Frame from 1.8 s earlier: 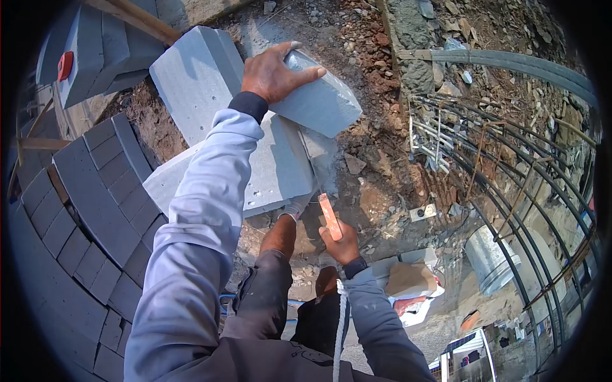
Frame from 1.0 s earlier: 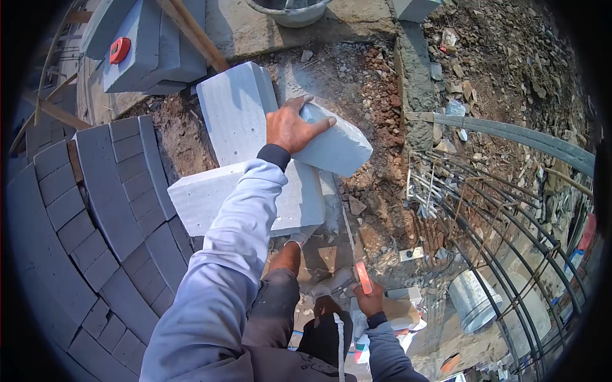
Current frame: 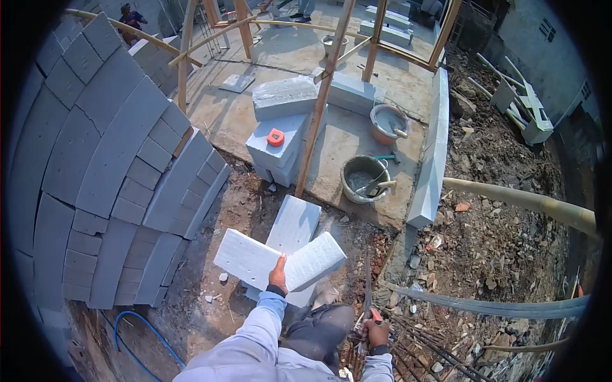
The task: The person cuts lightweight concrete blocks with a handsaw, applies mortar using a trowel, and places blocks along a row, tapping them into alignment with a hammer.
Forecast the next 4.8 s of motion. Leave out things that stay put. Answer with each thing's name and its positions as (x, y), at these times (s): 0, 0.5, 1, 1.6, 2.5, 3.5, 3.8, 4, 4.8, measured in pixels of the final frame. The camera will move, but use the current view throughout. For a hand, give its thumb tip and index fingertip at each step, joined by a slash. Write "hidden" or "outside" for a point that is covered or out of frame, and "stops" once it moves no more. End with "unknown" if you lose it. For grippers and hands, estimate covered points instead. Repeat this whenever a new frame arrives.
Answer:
small cut white concrete block: (314, 261) (328, 219) (341, 158) (345, 140) (336, 151) stops
handsaw with orange handle: (369, 301) (389, 262) (415, 206) (392, 150) (361, 142) stops
left hand: (282, 255)/(289, 258) (301, 209)/(307, 217) (319, 149)/(326, 157) (331, 133)/(330, 142) (327, 186)/(329, 191) (329, 239)/(329, 247) (325, 249)/(329, 253) (332, 234)/(332, 239) (331, 235)/(329, 241)
right hand: (366, 320)/(366, 317) (400, 250)/(389, 256) (419, 204)/(414, 209) (409, 162)/(410, 166) (391, 208)/(391, 211) (364, 230)/(366, 235) stops

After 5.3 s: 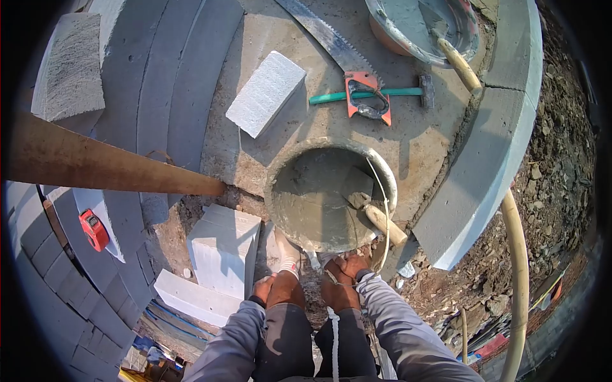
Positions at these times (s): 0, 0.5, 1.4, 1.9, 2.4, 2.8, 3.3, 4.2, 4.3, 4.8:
dark mortar bucket with white handle: (331, 197) (331, 197) (299, 167) (306, 163) stops
mortar-coated trowel with wooden handle: (446, 46) (446, 46) (446, 46) (446, 46) (446, 46) (446, 46) (450, 30) (452, 44) (459, 40) (462, 202)
left hand: (277, 284)/(276, 274) (269, 266)/(269, 275) (257, 300)/(263, 307) (209, 313)/(216, 317) (238, 294)/(241, 292) (310, 260)/(304, 266) (278, 224)/(289, 238) (318, 232)/(312, 242) (321, 229)/(315, 238) (320, 268)/(315, 274)
right hand: (338, 259)/(339, 258) (359, 266)/(357, 267) (294, 217)/(298, 214) (280, 320)/(300, 301) (325, 292)/(343, 276) (476, 118)/(493, 115) (460, 46)/(466, 40) (457, 71)/(459, 78) (461, 63)/(457, 71) (453, 248)/(436, 240)

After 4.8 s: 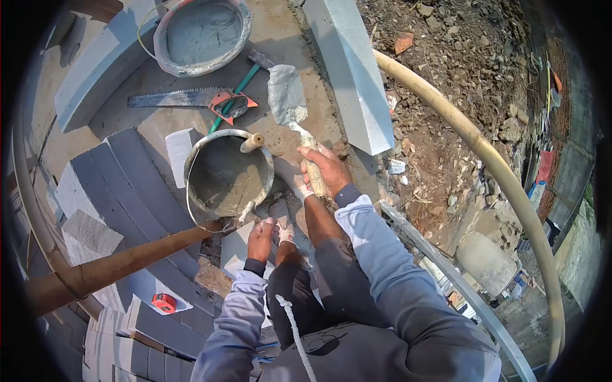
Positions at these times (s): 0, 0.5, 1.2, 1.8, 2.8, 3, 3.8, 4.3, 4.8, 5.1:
mortar-coated trowel with wooden handle: (295, 119) (378, 196) (381, 193) (383, 199) (221, 20) (215, 37) (218, 35) (216, 39) (215, 39) (223, 42)
left hand: (269, 219)/(277, 225) (317, 236)/(322, 240) (341, 237)/(344, 240) (331, 234)/(335, 235) (300, 163)/(308, 165) (290, 155)/(301, 156) (291, 151)/(302, 152) (284, 146)/(296, 147) (287, 153)/(299, 155) (296, 164)/(307, 167)
right hand: (305, 149)/(302, 152) (369, 220)/(380, 214) (375, 217)/(384, 209) (378, 224)/(385, 218) (232, 35)/(241, 26) (220, 55)/(232, 48) (225, 58)/(234, 57) (221, 59)/(235, 54) (222, 59)/(230, 59) (231, 64)/(236, 67)

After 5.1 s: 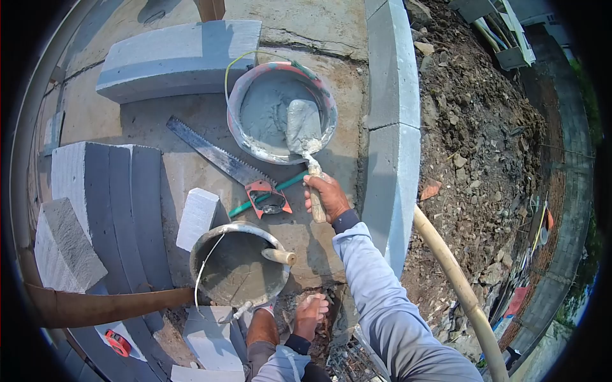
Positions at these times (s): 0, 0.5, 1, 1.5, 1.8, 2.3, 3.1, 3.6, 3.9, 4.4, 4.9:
mortar-coated trowel with wooden handle: (308, 146) (358, 306) (368, 311) (374, 313) (370, 304) (376, 310) (428, 143) (413, 131) (342, 145) (296, 136) (324, 155)
left hand: (318, 295)/(324, 298) (323, 318)/(327, 319) (326, 331)/(327, 331) (329, 328)/(330, 329) (330, 321)/(332, 323) (336, 309)/(338, 312) (328, 291)/(332, 294) (324, 286)/(328, 289) (325, 291)/(330, 293) (318, 283)/(323, 286) (321, 301)/(327, 303)
right hand: (307, 177)/(307, 180) (358, 338)/(357, 334) (358, 331)/(367, 325) (372, 322)/(368, 323) (372, 300)/(370, 299) (371, 313)/(368, 313) (422, 170)/(418, 169) (407, 144)/(405, 146) (347, 187)/(347, 178) (292, 149)/(296, 151) (332, 191)/(325, 189)

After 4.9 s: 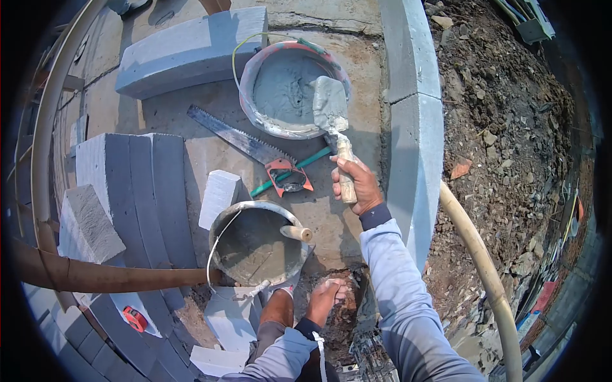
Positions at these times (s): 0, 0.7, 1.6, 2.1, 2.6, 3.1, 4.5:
mortar-coated trowel with wooden handle: (336, 126) (388, 303) (398, 293) (388, 269) (308, 119) stops
left hand: (337, 281)/(343, 283) (342, 310)/(344, 310) (345, 303)/(347, 303) (337, 282)/(342, 282) (296, 275)/(297, 276) (243, 273)/(245, 274) (221, 251)/(230, 257)
right hand: (341, 160)/(336, 160) (384, 324)/(380, 323) (403, 292)/(396, 295) (379, 303)/(376, 296) (330, 185)/(332, 182) (332, 329)/(334, 319) (450, 327)/(449, 290)

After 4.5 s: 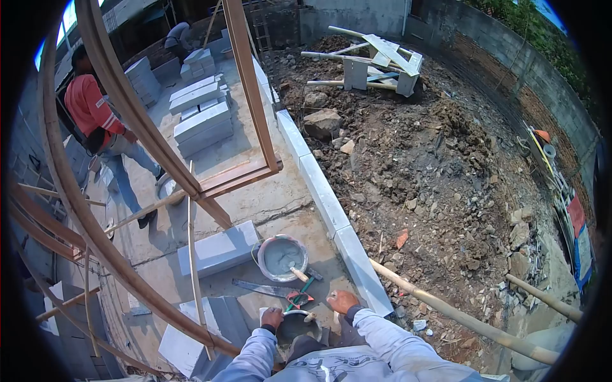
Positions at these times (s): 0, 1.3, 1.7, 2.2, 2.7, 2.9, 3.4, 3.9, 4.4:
left hand: (279, 309)/(281, 313) (323, 268)/(321, 275) (327, 303)/(326, 306) (324, 369)/(328, 370) (339, 352)/(341, 352) (330, 352)/(331, 351) (322, 353)/(323, 350) stops
right hand: (329, 300)/(334, 295) (388, 267)/(388, 273) (380, 301)/(383, 302) (360, 352)/(362, 353) (354, 368)/(357, 363) (351, 366)/(354, 362) (349, 361)/(351, 358) stops

